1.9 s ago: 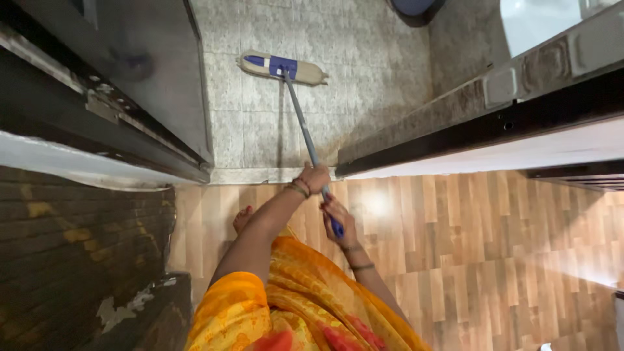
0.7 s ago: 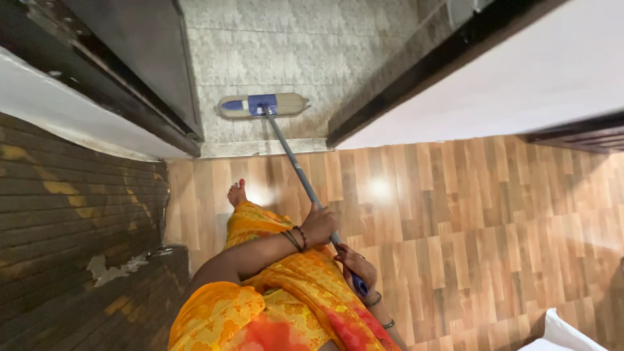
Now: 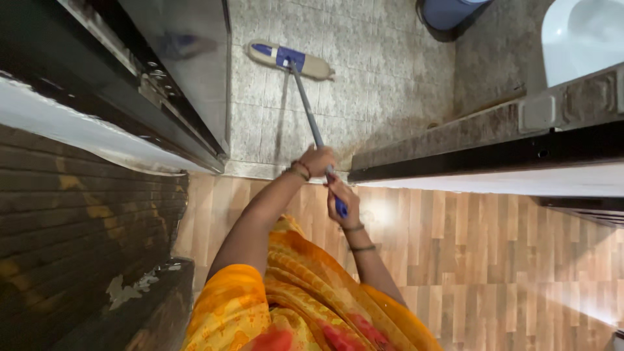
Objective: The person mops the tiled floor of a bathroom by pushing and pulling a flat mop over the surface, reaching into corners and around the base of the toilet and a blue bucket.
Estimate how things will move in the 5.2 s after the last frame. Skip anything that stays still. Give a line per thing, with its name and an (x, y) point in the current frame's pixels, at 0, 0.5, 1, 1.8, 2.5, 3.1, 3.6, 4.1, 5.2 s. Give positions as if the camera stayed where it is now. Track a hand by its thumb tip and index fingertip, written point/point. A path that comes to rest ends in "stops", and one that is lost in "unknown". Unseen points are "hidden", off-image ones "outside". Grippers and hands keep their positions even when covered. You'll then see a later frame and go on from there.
flat mop with grey handle and blue-beige head: (309, 111) (315, 137) (337, 224) (307, 129) (341, 159) (356, 213) (365, 165) (364, 114) (322, 181)
left hand: (327, 170)/(328, 170) (331, 196)/(331, 191) (361, 292)/(365, 287) (326, 196)/(323, 195) (360, 218)/(359, 217) (366, 292)/(370, 286) (367, 235)/(369, 234) (348, 176)/(349, 168) (281, 283)/(281, 256)
right hand: (332, 190)/(330, 183) (335, 227)/(334, 223) (388, 340)/(382, 336) (337, 218)/(335, 217) (374, 254)/(372, 248) (369, 320)/(361, 316) (389, 263)/(387, 254) (349, 195)/(348, 186) (278, 259)/(278, 252)

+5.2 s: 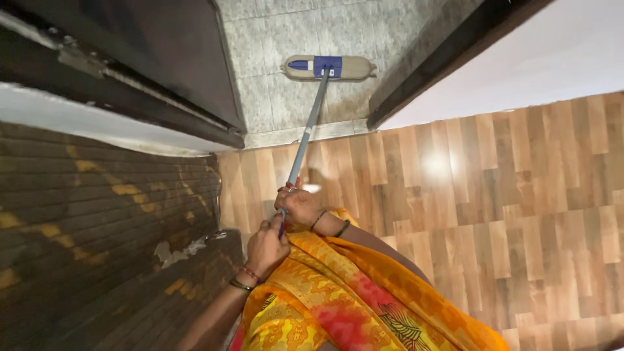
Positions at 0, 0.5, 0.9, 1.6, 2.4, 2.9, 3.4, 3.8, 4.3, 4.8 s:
flat mop with grey handle and blue-beige head: (308, 130) (333, 62) (305, 85) (362, 49) (366, 68) (296, 117) (337, 44) outside (324, 65) (283, 108)
left hand: (282, 234)/(279, 210) (311, 150)/(313, 140) (257, 188)/(262, 156) (306, 131)/(311, 110) (300, 138)/(308, 123) (236, 229)/(244, 210) (288, 134)/(287, 120) (354, 71)/(354, 60) (271, 160)/(272, 134) (235, 231)/(241, 207)
right hand: (281, 214)/(279, 207) (311, 142)/(307, 131) (271, 166)/(261, 156) (321, 120)/(317, 115) (318, 126)/(312, 116) (268, 191)/(259, 193) (312, 120)/(300, 106) (359, 73)/(357, 49) (291, 148)/(274, 134) (262, 191)/(253, 195)

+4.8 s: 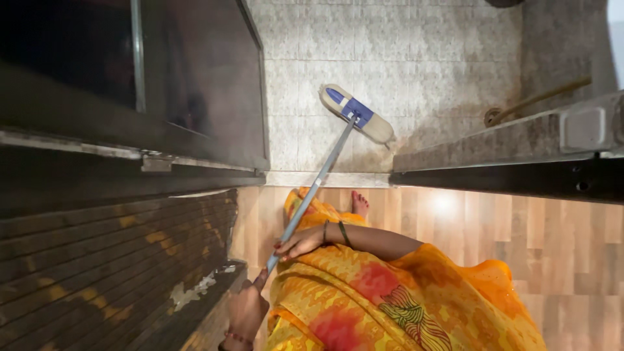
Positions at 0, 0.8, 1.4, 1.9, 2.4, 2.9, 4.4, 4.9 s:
flat mop with grey handle and blue-beige head: (320, 178) (394, 82) (324, 165) (334, 129) (363, 93) (305, 162) (353, 91) (274, 187)
left hand: (256, 296)/(265, 271) (362, 149)/(360, 137) (281, 267)/(283, 237) (308, 215)/(307, 196) (356, 147)/(351, 136) (271, 251)/(272, 226) (328, 169)/(323, 155) (245, 299)/(240, 283)
right hand: (288, 259)/(277, 259) (399, 203)/(390, 193) outside/(537, 342) unknown

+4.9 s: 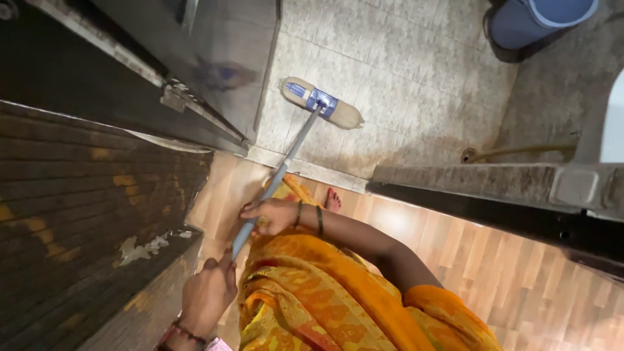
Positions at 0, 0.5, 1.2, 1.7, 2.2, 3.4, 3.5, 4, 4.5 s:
flat mop with grey handle and blue-beige head: (288, 161) (309, 140) (374, 111) (309, 182) (329, 164) (324, 168) (303, 183) (298, 187) (384, 113)
left hand: (234, 265)/(230, 249) (267, 241)/(266, 221) (339, 184)/(338, 170) (225, 285)/(237, 255) (260, 255)/(269, 231) (246, 257)/(257, 234) (219, 297)/(230, 263) (224, 305)/(233, 275) (337, 189)/(339, 171)
right hand: (258, 234)/(243, 219) (289, 202)/(272, 199) (344, 163)/(337, 155) (267, 244)/(254, 233) (289, 230)/(279, 221) (280, 231)/(268, 223) (261, 250)/(247, 246) (264, 257)/(252, 255) (350, 166)/(343, 152)

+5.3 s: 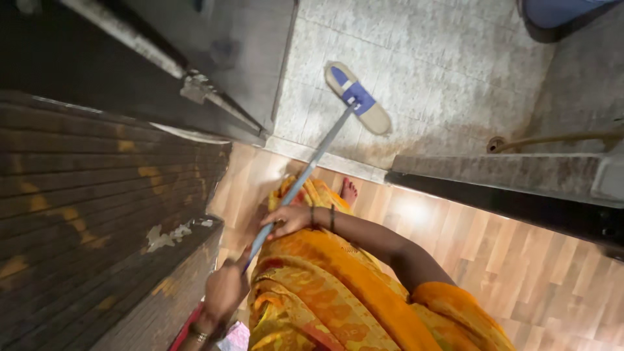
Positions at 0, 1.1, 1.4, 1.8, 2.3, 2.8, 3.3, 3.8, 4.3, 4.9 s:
flat mop with grey handle and blue-beige head: (312, 165) (389, 67) (367, 91) (300, 167) (315, 154) (396, 86) (375, 115) (320, 182) (386, 129) (446, 93)
left hand: (245, 273)/(249, 247) (356, 152)/(353, 139) (331, 180)/(334, 157) (237, 278)/(249, 251) (265, 260)/(272, 232) (362, 169)/(360, 156) (328, 199)/(333, 180) (243, 284)/(256, 256) (320, 207)/(330, 189) (389, 165)/(397, 150)
right hand: (273, 235)/(263, 223) (357, 145)/(352, 116) (332, 165)/(326, 142) (267, 244)/(255, 239) (289, 232)/(276, 221) (358, 157)/(351, 135) (330, 180)/(329, 168) (273, 253)/(268, 242) (334, 191)/(332, 176) (392, 151)/(395, 133)

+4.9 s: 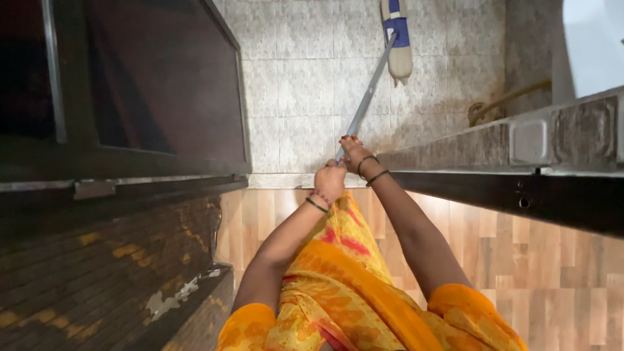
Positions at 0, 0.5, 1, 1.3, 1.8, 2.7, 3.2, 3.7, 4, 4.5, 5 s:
flat mop with grey handle and blue-beige head: (371, 92) (312, 175) (294, 189) (335, 157) (371, 104) (260, 204) (330, 103) (375, 70) (365, 89) (342, 155) (347, 104)
left hand: (337, 175)/(341, 158) (251, 276)/(260, 254) (235, 304)/(242, 274) (281, 260)/(288, 232) (326, 180)/(333, 161) (206, 339)/(211, 306) (309, 195)/(308, 181) (364, 132)/(366, 140) (344, 161)/(348, 145) (351, 251)/(357, 245) (348, 178)/(352, 175)
right hand: (341, 160)/(338, 142) (278, 241)/(272, 236) (265, 257)/(257, 252) (306, 222)/(295, 216) (342, 165)/(335, 140) (237, 283)/(233, 281) (305, 219)/(302, 180) (353, 151)/(367, 122) (357, 179)/(357, 166) (347, 270)/(341, 265) (331, 197)/(330, 195)

